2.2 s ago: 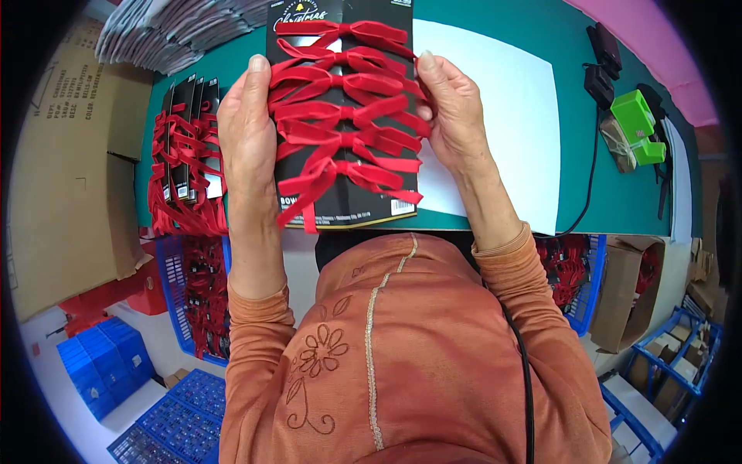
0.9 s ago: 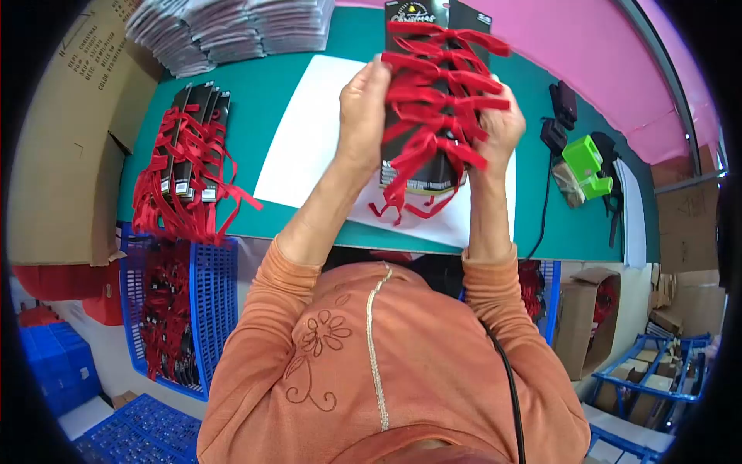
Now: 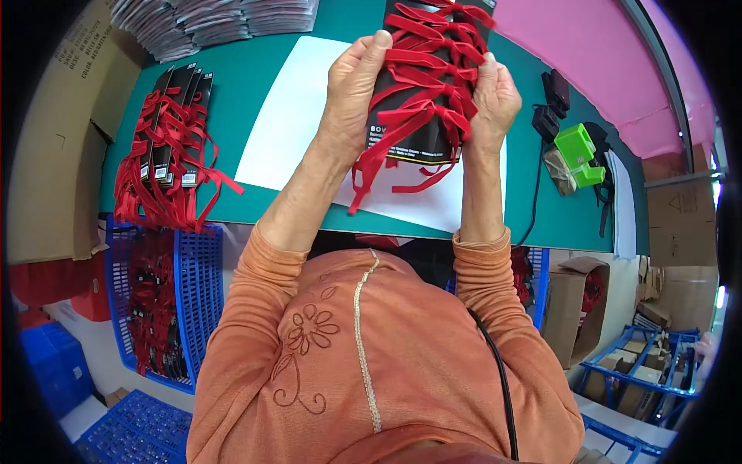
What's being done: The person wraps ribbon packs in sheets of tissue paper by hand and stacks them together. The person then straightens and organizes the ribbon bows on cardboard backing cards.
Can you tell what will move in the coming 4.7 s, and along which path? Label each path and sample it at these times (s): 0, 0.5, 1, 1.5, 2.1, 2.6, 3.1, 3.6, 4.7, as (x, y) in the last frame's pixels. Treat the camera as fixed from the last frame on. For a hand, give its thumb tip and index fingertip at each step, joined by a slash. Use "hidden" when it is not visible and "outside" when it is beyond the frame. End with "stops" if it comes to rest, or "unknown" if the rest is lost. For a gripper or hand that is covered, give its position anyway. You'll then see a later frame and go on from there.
stack of black cards with red ribbon bows: (429, 72) (410, 73) (395, 59) (393, 59) (405, 61) (419, 69) (404, 88) (390, 84) (413, 78)
left hand: (384, 38)/(406, 45) (366, 46)/(385, 50) (341, 36)/(362, 38) (342, 26)/(363, 30) (377, 19)/(389, 32) (397, 38)/(399, 58) (396, 65)/(393, 80) (361, 59)/(371, 63) (385, 85)/(379, 83)
right hand: (494, 59)/(473, 61) (454, 70)/(438, 89) (436, 90)/(415, 99) (434, 99)/(412, 96) (421, 104)/(402, 99) (435, 120)/(414, 116) (406, 129)/(387, 131) (420, 128)/(395, 118) (446, 115)/(426, 105)

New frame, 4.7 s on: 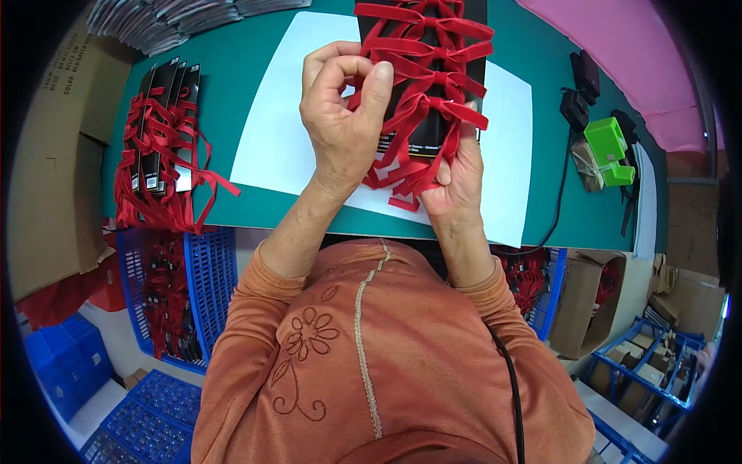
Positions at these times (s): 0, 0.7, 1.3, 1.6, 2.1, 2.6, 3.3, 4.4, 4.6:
stack of black cards with red ribbon bows: (424, 64) (435, 54) (413, 45) (395, 43) (390, 27) (392, 26) (363, 84) (366, 93) (371, 92)
left hand: (388, 75)/(380, 72) (402, 103)/(397, 98) (388, 113)/(394, 124) (380, 111)/(387, 117) (379, 112)/(381, 119) (405, 152)/(397, 156) (346, 34)/(358, 15) (334, 38)/(330, 35) (352, 46)/(347, 42)
right hand: (467, 109)/(442, 96) (468, 94)/(450, 81) (448, 85)/(429, 75) (432, 83)/(414, 78) (426, 83)/(398, 91) (427, 86)/(400, 101) (406, 114)/(398, 143) unknown

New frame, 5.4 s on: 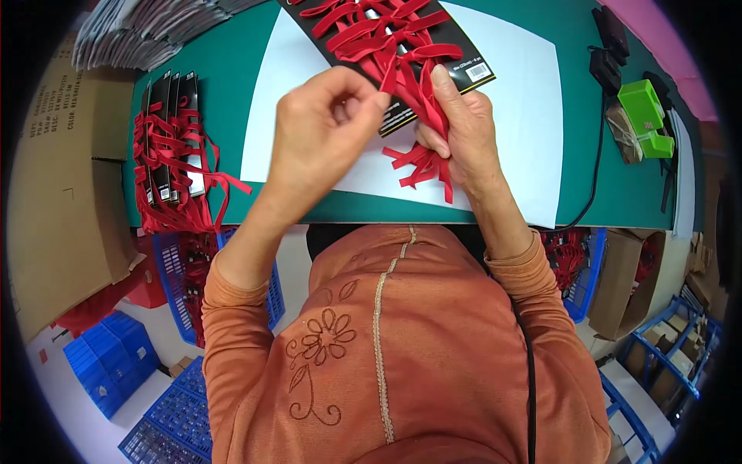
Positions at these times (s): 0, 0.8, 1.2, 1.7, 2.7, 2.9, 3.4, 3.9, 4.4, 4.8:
stack of black cards with red ribbon bows: (377, 35) (382, 39) (401, 42) (383, 69) (336, 77) stops
left hand: (381, 106)/(370, 108) (341, 114)/(342, 94) (308, 95)/(309, 84) (235, 83)/(246, 70) (262, 70)/(260, 63) (283, 71)/(274, 68) (289, 74)/(277, 72) (307, 64)/(304, 46) (391, 77)/(395, 51) (392, 87)/(393, 61)
right hand: (437, 75)/(421, 109) (451, 71)/(438, 96) (490, 69)/(477, 88) (457, 50)/(460, 75) (380, 56)/(393, 82) (381, 59)/(393, 84) (430, 75)/(444, 95) (478, 81)/(486, 75) (468, 101)/(462, 83) (528, 178)/(525, 165)

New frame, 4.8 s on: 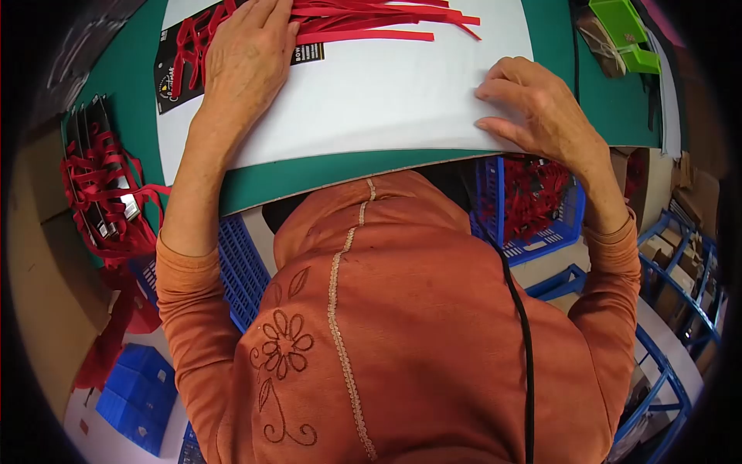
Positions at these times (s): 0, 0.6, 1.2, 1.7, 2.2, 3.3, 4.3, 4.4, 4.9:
white tissue paper sheet: (345, 58) (345, 58) (345, 58) (345, 58) (341, 57) (331, 62) (324, 33) stops
left hand: (298, 24)/outside (317, 27)/outside (398, 124)/(396, 115) (414, 127)/(414, 120) (433, 121)/(424, 107) (218, 129)/(214, 105) (154, 112)/(154, 99) (157, 112)/(158, 101) (146, 99)/(149, 105)
right hand: (498, 97)/(492, 82) (498, 101)/(501, 95) (484, 92)/(486, 84) (482, 93)/(490, 91) (493, 93)/(496, 90) (525, 76)/(518, 61) (527, 73)/(517, 62) (527, 75)/(517, 64) (533, 60)/(527, 61)

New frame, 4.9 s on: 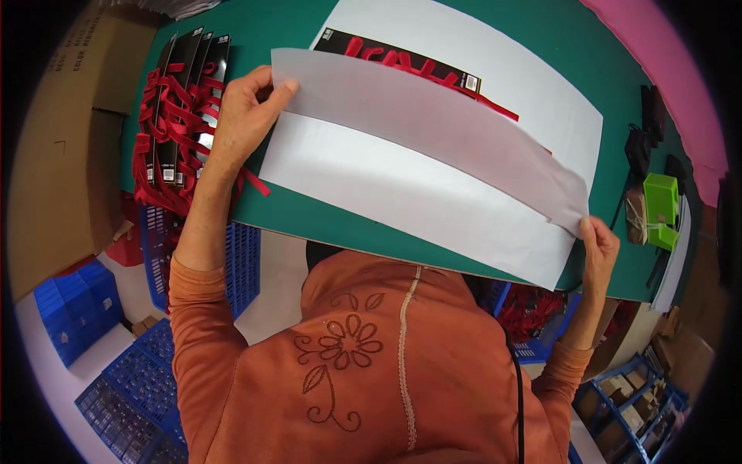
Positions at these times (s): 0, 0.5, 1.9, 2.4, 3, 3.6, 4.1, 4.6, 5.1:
white tissue paper sheet: (441, 110) (451, 110) (489, 124) (495, 123) (490, 119) (466, 105) (478, 100) (486, 118) (481, 125)
left hand: (291, 90)/(287, 95) (308, 70)/(297, 71) (463, 113)/(433, 81) (545, 223)/(554, 219) (567, 214)/(567, 214) (444, 155)/(461, 128) (433, 105)/(450, 88) (419, 22)/(412, 36) (403, 37)/(399, 45)
right hand: (582, 225)/(578, 222) (578, 206)/(575, 211) (563, 201)/(579, 180) (577, 206)/(583, 186) (610, 158)/(601, 159) (600, 126)/(599, 126) (613, 167)/(613, 158) (591, 209)/(593, 196) (595, 173)/(598, 164)

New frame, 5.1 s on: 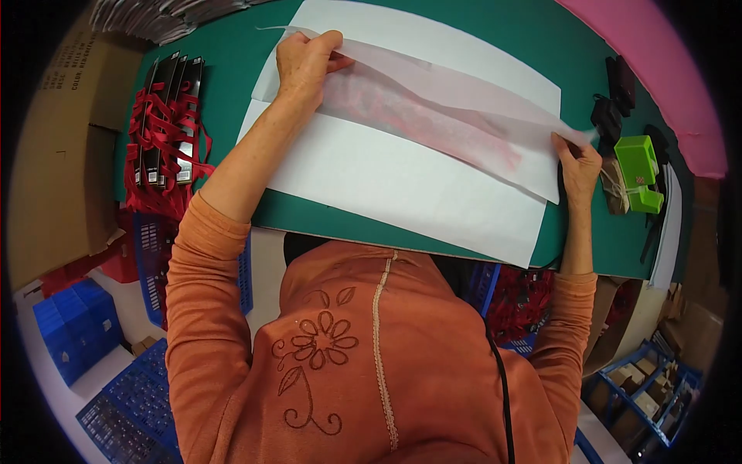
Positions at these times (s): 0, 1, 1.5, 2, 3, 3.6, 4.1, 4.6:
white tissue paper sheet: (427, 110) (411, 110) (408, 112) (412, 111) (434, 113) (441, 114) stops
left hand: (337, 40)/(336, 48) (332, 47)/(323, 46) (326, 42)/(322, 15) (371, 75)/(355, 43) (379, 93)/(357, 47) (375, 95)/(358, 46) (370, 93)/(352, 47) unknown
right hand: (556, 142)/(558, 133) (338, 89)/(344, 63) (329, 102)/(341, 64) (333, 109)/(341, 68) (455, 111)/(489, 93) (634, 188)/(631, 188) (671, 218)/(671, 212) (675, 227)/(674, 220)

